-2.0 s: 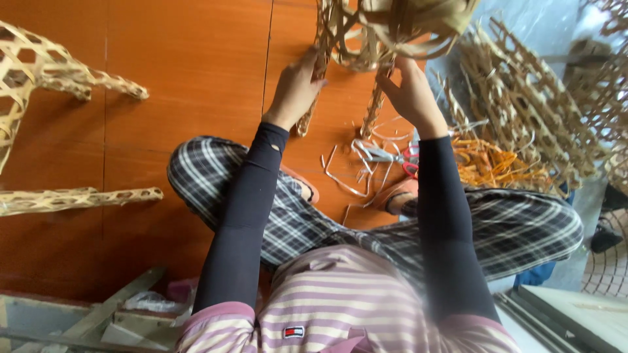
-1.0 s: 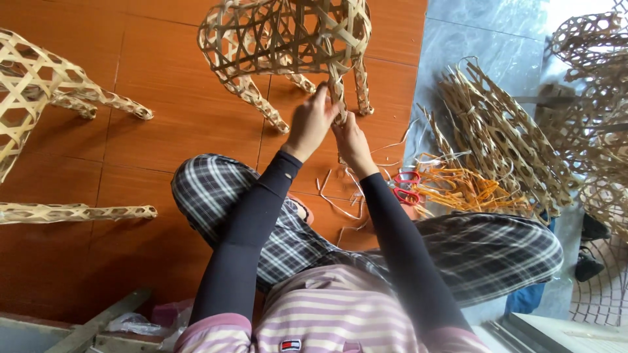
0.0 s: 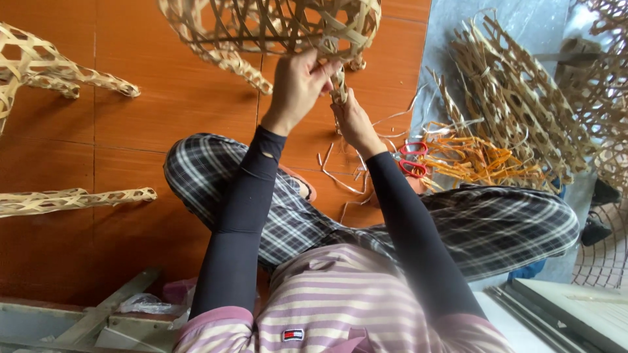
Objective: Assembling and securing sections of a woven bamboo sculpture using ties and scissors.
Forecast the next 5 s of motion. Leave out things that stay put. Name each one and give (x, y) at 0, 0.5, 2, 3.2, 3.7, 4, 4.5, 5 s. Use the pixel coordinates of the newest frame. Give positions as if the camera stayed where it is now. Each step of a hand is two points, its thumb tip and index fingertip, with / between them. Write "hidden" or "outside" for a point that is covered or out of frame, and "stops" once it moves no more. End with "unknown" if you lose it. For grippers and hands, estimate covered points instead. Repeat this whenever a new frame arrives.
woven bamboo animal sculpture: (299, 18) (323, 55) (302, 0) stops
white plastic tie strip: (339, 182) (342, 186) (375, 63) (336, 93) (351, 144) (360, 139) (350, 131) (333, 77)
left hand: (337, 62)/(336, 63) (332, 61)/(333, 59) (323, 62)/(332, 62) (326, 69)/(331, 40) (321, 67)/(329, 56) (321, 67)/(330, 55) (320, 60)/(318, 61) (325, 61)/(323, 58)
right hand: (333, 104)/(343, 92) (355, 146)/(360, 148) (371, 88)/(360, 74) (339, 99)/(347, 103) (339, 70)/(339, 68) (337, 69)/(332, 74) (347, 60)/(338, 70) (347, 60)/(343, 82)

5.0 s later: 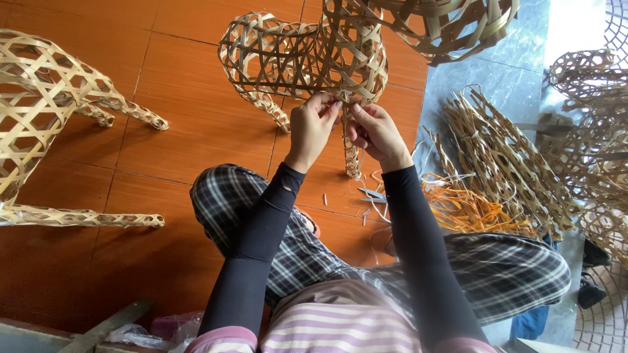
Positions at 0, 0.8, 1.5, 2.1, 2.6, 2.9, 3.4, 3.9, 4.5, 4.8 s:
woven bamboo animal sculpture: (325, 56) (327, 53) (326, 54) (327, 54) (328, 56) (325, 56) (326, 58) (326, 58) (329, 63) (331, 74)
white plastic tie strip: (347, 116) (345, 114) (344, 113) (343, 109) (342, 106) (346, 110) (339, 116) (353, 126) (331, 178) (336, 178)
left hand: (338, 103)/(337, 101) (337, 101)/(345, 99) (336, 101)/(343, 99) (340, 102)/(348, 98) (335, 105)/(341, 98) (339, 115)/(340, 102) (338, 119)/(329, 121) (352, 122)/(347, 119) (351, 122)/(346, 119) (352, 129)/(342, 130)
right hand: (358, 104)/(353, 121) (356, 103)/(346, 119) (359, 102)/(343, 99) (348, 108)/(352, 101) (342, 110)/(347, 105) (337, 125)/(343, 121) (350, 127)/(356, 127) (350, 148)/(347, 148) (360, 126)/(358, 117) (353, 132)/(353, 123)

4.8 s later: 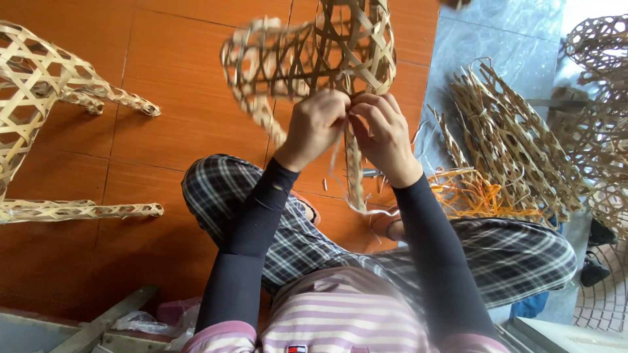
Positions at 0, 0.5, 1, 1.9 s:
woven bamboo animal sculpture: (329, 54) (320, 74) (324, 78) (337, 79)
white plastic tie strip: (336, 167) (341, 175) (340, 169) (359, 165)
left hand: (352, 114)/(342, 115) (338, 98)/(337, 102) (349, 113)/(342, 120) (363, 119)/(360, 116)
right hand: (353, 118)/(353, 108) (352, 103)/(352, 95) (371, 107)/(374, 105) (368, 128)/(373, 125)

